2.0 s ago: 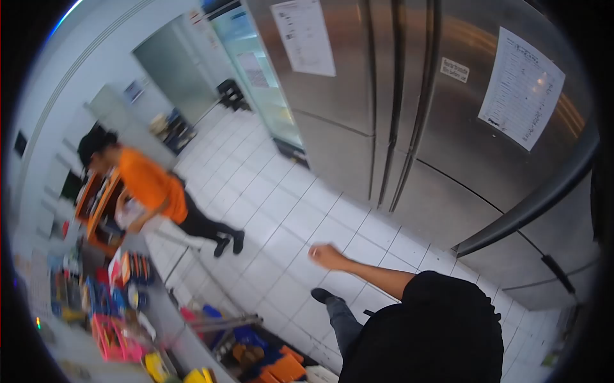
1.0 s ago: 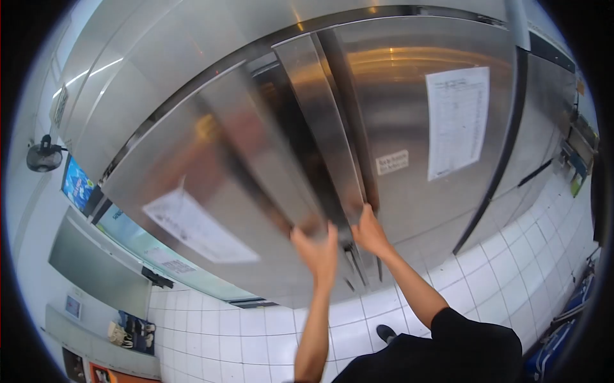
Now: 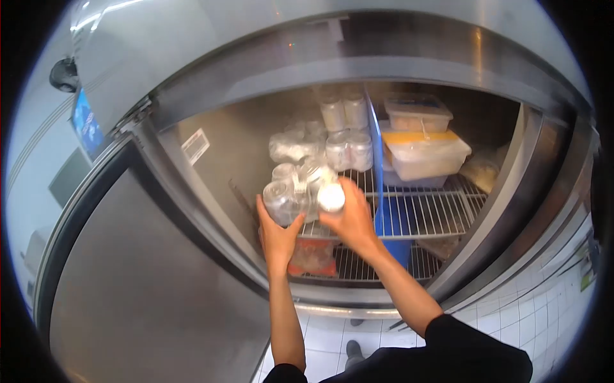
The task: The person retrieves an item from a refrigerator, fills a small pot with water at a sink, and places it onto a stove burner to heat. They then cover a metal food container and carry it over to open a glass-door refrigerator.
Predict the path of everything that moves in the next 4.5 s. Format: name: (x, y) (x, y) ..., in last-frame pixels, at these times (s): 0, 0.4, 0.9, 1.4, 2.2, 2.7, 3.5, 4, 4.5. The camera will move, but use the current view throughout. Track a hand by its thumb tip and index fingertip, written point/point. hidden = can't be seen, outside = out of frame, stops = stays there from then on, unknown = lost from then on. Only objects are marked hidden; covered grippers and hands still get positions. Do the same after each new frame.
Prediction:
plastic-wrapped pack of cans: (302, 193) (320, 202) (293, 193) (297, 191) stops
left hand: (298, 220)/(262, 202) (302, 223)/(270, 196) (279, 208)/(266, 192) stops
right hand: (324, 214)/(336, 182) (327, 224)/(349, 195) (311, 140)/(312, 127) (289, 154)/(289, 154) (304, 146)/(303, 143) (299, 148)/(298, 144) (295, 148)/(293, 141) (301, 139)/(299, 130) (298, 142)/(300, 126)

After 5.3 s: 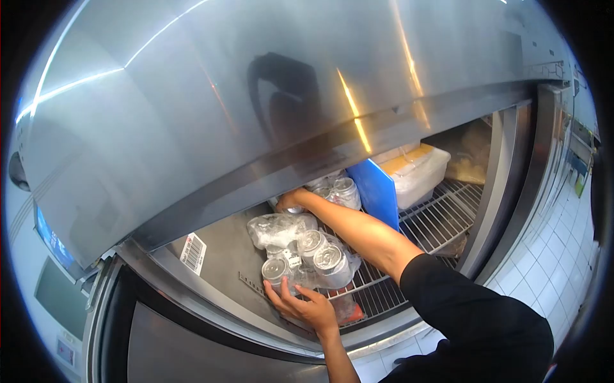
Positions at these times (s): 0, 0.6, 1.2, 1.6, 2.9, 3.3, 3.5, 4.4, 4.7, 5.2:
plastic-wrapped pack of cans: (306, 263) (304, 258) (288, 254) (288, 254) hidden hidden hidden hidden hidden hidden
single silver can: (293, 206) (325, 223) (382, 253) (538, 303) hidden (590, 180) (591, 164) (562, 125) (561, 137) (561, 139)
left hand: (298, 290)/(283, 281) (314, 273)/(286, 269) (349, 337)/(343, 336) (454, 363)/(451, 358) unknown
right hand: (277, 211)/(282, 202) (266, 184)/(268, 164) (451, 217)/(407, 234) (570, 280)/(554, 276) unknown

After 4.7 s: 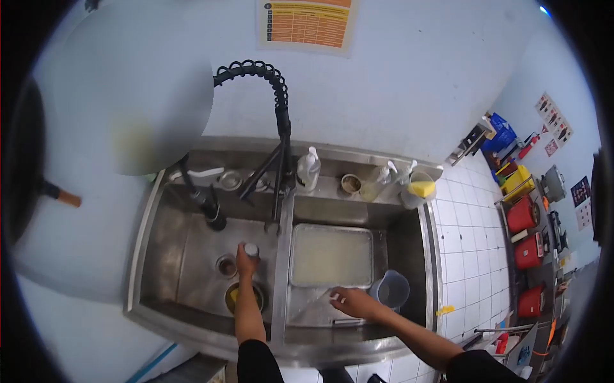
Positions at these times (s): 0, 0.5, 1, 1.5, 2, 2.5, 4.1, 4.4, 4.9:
single silver can: (250, 252) (254, 248) (256, 247) (258, 247) (262, 246) hidden hidden hidden hidden
chrome faucet spout: (244, 188) (260, 186) (262, 194) (263, 202) (260, 199) (258, 203) hidden hidden hidden
right hand: (331, 304)/(332, 296) (269, 199)/(271, 187) unknown

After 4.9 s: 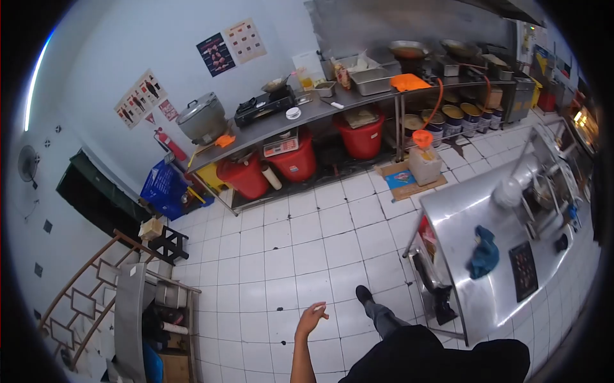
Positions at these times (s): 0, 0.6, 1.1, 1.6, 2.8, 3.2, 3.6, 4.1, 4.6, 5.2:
small saucepan with black handle: hidden hidden hidden hidden (275, 220) outside hidden hidden hidden hidden
left hand: (325, 308)/(325, 303) (288, 268)/(289, 268) (236, 161)/(233, 164) (235, 164)/(236, 167) (247, 210)/(247, 220) (307, 330)/(306, 320) (379, 363)/(375, 355) outside unknown
right hand: (440, 348)/(443, 350) (321, 178)/(323, 181) (292, 184)/(295, 189) (276, 174)/(278, 178) (251, 216)/(251, 217) (284, 372)/(287, 368) outside unknown

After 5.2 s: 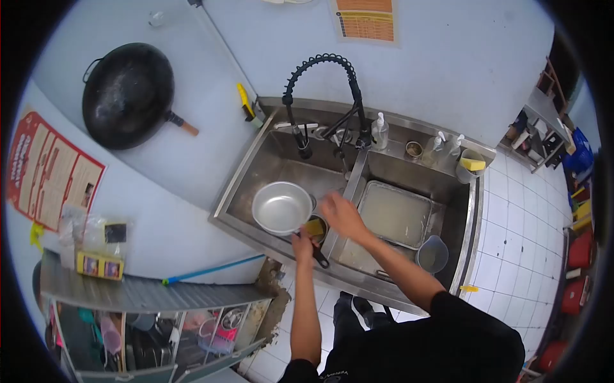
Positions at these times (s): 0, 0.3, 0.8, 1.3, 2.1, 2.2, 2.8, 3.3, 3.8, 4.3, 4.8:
small saucepan with black handle: (282, 208) (293, 173) (303, 170) (307, 171) (298, 175) (302, 174) (307, 171) (311, 173) (314, 182) stops
black spring faucet sprayer: (302, 146) (303, 145) (298, 149) (292, 152) (297, 146) (294, 145) (298, 144) (303, 147) (305, 150) stops
left hand: (303, 225)/(307, 232) (296, 191)/(301, 200) (301, 189)/(304, 196) (301, 190)/(305, 199) (294, 192)/(303, 200) (295, 192)/(305, 200) (300, 188)/(313, 196) (303, 189)/(316, 199) (306, 198)/(318, 207) (308, 206)/(319, 214) (307, 204)/(319, 212)
right hand: (323, 206)/(328, 198) (292, 137)/(306, 134) (291, 144)/(300, 140) (287, 141)/(297, 143) (292, 140)/(300, 139) (289, 139)/(297, 139) (288, 138)/(300, 132) (291, 140)/(304, 141) (292, 144)/(304, 143) stops

